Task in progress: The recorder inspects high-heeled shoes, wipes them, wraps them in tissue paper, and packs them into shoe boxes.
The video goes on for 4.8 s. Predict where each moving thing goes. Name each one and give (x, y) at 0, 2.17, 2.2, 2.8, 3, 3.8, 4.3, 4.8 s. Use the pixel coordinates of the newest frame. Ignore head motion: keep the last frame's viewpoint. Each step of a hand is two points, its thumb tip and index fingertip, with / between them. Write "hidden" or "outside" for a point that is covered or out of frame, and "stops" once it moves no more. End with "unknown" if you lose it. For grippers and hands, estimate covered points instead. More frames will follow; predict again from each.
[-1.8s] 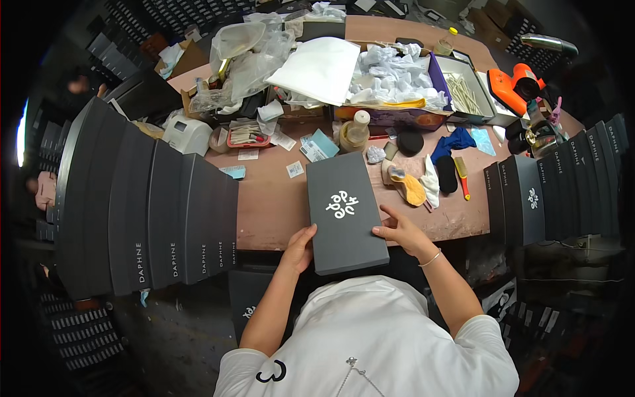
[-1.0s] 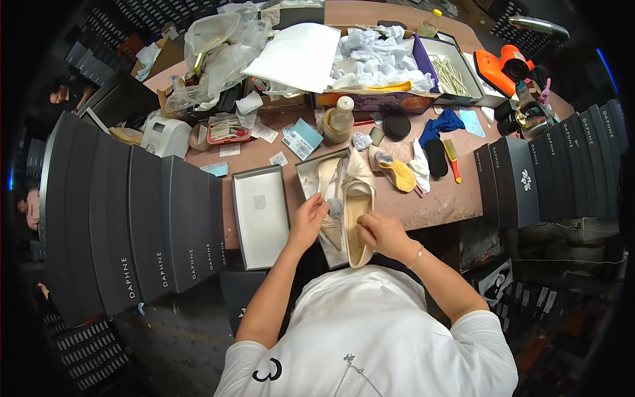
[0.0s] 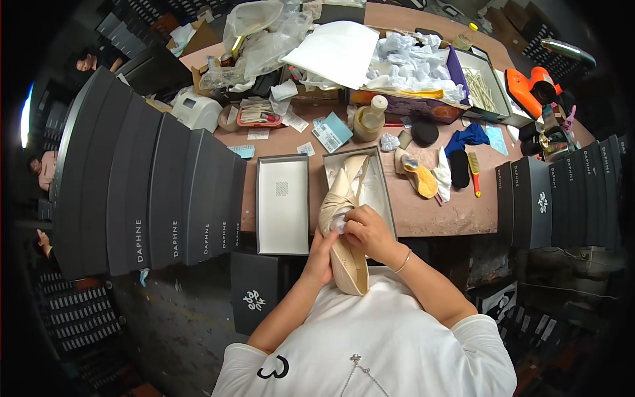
beige high-heeled shoe: (344, 226) (272, 201) (274, 206) stops
beige high-heeled shoe: hidden (349, 209) (345, 206) (334, 228) (336, 233) stops
translucent shoe toe insert: hidden hidden hidden hidden hidden (349, 214) (343, 245) (337, 229)
left hand: (332, 225)/(339, 216) (288, 220)/(289, 209) (289, 225)/(292, 214) (304, 219)/(342, 213) (312, 225)/(344, 219) (311, 223)/(349, 225) (311, 227)/(345, 223) (316, 225)/(347, 222)
right hand: (344, 235)/(348, 229) (357, 175)/(354, 173) (359, 173)/(358, 170) (327, 226)/(334, 213) (325, 224)/(331, 215) (356, 205)/(360, 203) (353, 252)/(341, 233) (348, 244)/(341, 235)

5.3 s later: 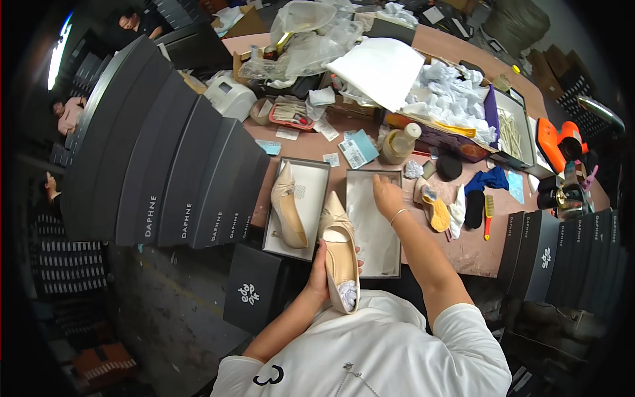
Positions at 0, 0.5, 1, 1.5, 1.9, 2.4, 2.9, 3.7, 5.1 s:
beige high-heeled shoe: (288, 208) (288, 208) (288, 208) (288, 208) (288, 208) (288, 208) (288, 208) (313, 212) (325, 248)
beige high-heeled shoe: (339, 252) (354, 257) (344, 251) (346, 253) (347, 252) (356, 252) (359, 249) (374, 222) (377, 252)
crumpled white paper stuffing: (347, 294) (347, 294) (350, 297) (351, 259) (343, 252) (357, 241) (357, 241) hidden hidden
left hand: (318, 238)/(352, 242) (342, 242)/(361, 242) (332, 245)/(354, 248) (334, 242)/(358, 244) (335, 241)/(356, 243) (348, 249)/(370, 254) (357, 250)/(375, 255) (300, 224)/(298, 204) (334, 256)/(344, 271)
right hand: (375, 195)/(379, 181) (348, 233)/(343, 217) (356, 296)/(349, 285) (352, 258)/(354, 245) (349, 256)/(348, 243) (354, 254)/(369, 204) (358, 230)/(370, 203) (378, 250)/(385, 231) (375, 276)/(358, 279)

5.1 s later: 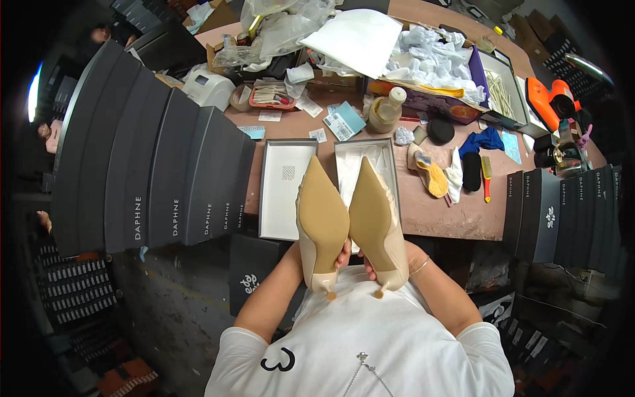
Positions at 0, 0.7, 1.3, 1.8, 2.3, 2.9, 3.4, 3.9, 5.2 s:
beige high-heeled shoe: (321, 224) (325, 222) (380, 227) (392, 215) (343, 226) (335, 215) (337, 218) (331, 234) (337, 230)
beige high-heeled shoe: (377, 224) (363, 186) (372, 175) stops
yellow and cream sock: (414, 158) (414, 158) (414, 158) (415, 161) (421, 183) (360, 202) (390, 199) (386, 211) (397, 123)
left hand: (331, 232)/(344, 247) (332, 230)/(343, 241) (372, 198)/(392, 200) (378, 196)/(400, 200) (339, 194)/(369, 199) (334, 183)/(360, 184) (327, 187)/(361, 185) (326, 198)/(362, 199) (332, 199)/(360, 201)
right hand: (377, 250)/(360, 254) (379, 203)/(381, 182) (417, 175)/(426, 157) (416, 171)/(418, 154) (422, 170)/(415, 170) (363, 218)/(358, 188) (392, 191)/(386, 182) (423, 201)/(412, 173) (399, 111)/(396, 91)

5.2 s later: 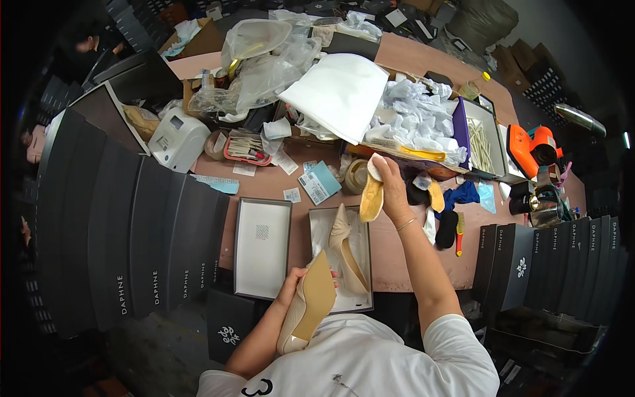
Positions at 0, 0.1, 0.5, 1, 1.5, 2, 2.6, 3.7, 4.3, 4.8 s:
beige high-heeled shoe: (311, 302) (310, 301) (304, 300) (304, 302) (302, 298) (297, 304) (298, 305) (298, 305) (272, 244) (269, 236)
beige high-heeled shoe: (346, 249) (346, 249) (346, 249) (346, 249) (346, 249) (346, 249) (346, 249) (346, 249) (339, 239) (299, 287)
yellow and cream sock: (373, 191) (372, 189) (402, 191) (386, 183) (325, 328) (308, 336) (328, 302) (309, 342) (331, 276) (362, 321)
left hand: (305, 269)/(332, 268) (305, 269)/(332, 268) (300, 271)/(326, 268) (291, 266)/(315, 263) (293, 263)/(317, 252) (287, 273)/(310, 259) (294, 270)/(317, 256) (296, 276)/(324, 265) (276, 222)/(260, 198) (285, 246)/(322, 238)
right hand: (377, 177)/(375, 158) (376, 176)/(373, 155) (404, 175)/(416, 157) (386, 172)/(390, 153) (323, 305)/(311, 292) (310, 316)/(299, 309) (328, 284)/(324, 277) (306, 327)/(304, 320) (339, 270)/(339, 263) (336, 301)/(332, 294)

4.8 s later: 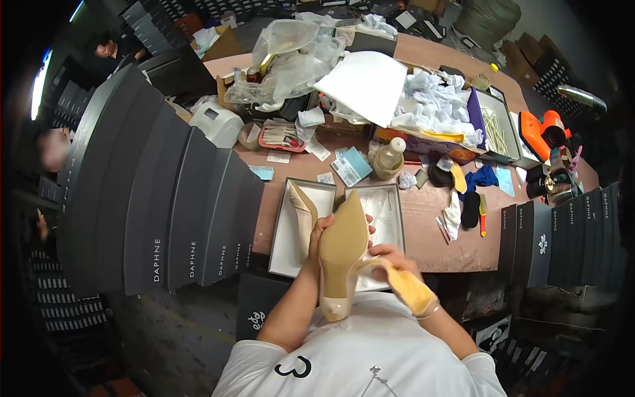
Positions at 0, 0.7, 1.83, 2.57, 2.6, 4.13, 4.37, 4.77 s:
beige high-heeled shoe: (305, 216) (305, 216) (305, 216) (305, 216) (305, 216) (307, 213) (300, 220) (344, 243)
beige high-heeled shoe: (341, 253) (342, 273) (351, 273) (351, 268) (352, 267) (377, 226) (376, 231) (388, 235)
yellow and cream sock: (403, 284) (369, 265) (369, 298) (344, 307) (349, 298) (428, 218) stops
left hand: (328, 214)/(361, 207) (333, 233)/(348, 220) (334, 242)/(360, 230) (330, 235)/(356, 229) (332, 236)/(357, 229) (332, 210)/(325, 193) (311, 236)/(295, 222) (339, 258)/(344, 242)
right hand: (377, 266)/(373, 259) (357, 250)/(353, 237) (353, 286)/(349, 277) (350, 254)/(346, 243) (348, 259)/(342, 250) (368, 274)/(359, 258) (378, 267)/(372, 248) (392, 257)/(379, 239)

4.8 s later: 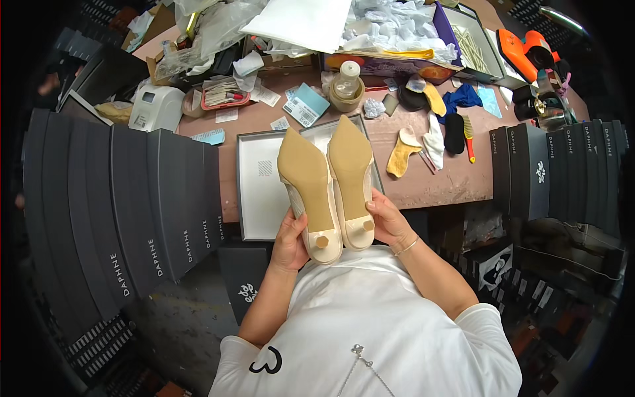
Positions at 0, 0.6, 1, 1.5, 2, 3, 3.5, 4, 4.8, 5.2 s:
beige high-heeled shoe: (311, 194) (324, 191) (285, 191) (260, 194) (295, 186) (251, 181) stops
beige high-heeled shoe: (352, 181) (357, 186) (359, 169) (339, 176) (327, 185) (436, 160) stops
white tissue paper sheet: (368, 169) (368, 169) (368, 169) (368, 169) (360, 168) (349, 167) (359, 172) (360, 177) (318, 179) (326, 191)
left hand: (304, 215)/(308, 193) (320, 216)/(326, 196) (279, 207)/(285, 197) (260, 205)/(255, 196) (296, 225)/(285, 195) (312, 196)/(307, 180) (335, 201)/(318, 165) (349, 203)/(353, 191) (301, 193)/(301, 186) (305, 202)/(299, 176)
right hand: (367, 204)/(349, 182) (359, 191)/(345, 190) (365, 186)/(359, 173) (360, 200)/(364, 171) (349, 224)/(353, 186) (350, 190)/(346, 179) (388, 165)/(385, 165) (371, 164)/(372, 164) (343, 203)/(351, 163) (345, 187)/(339, 176)

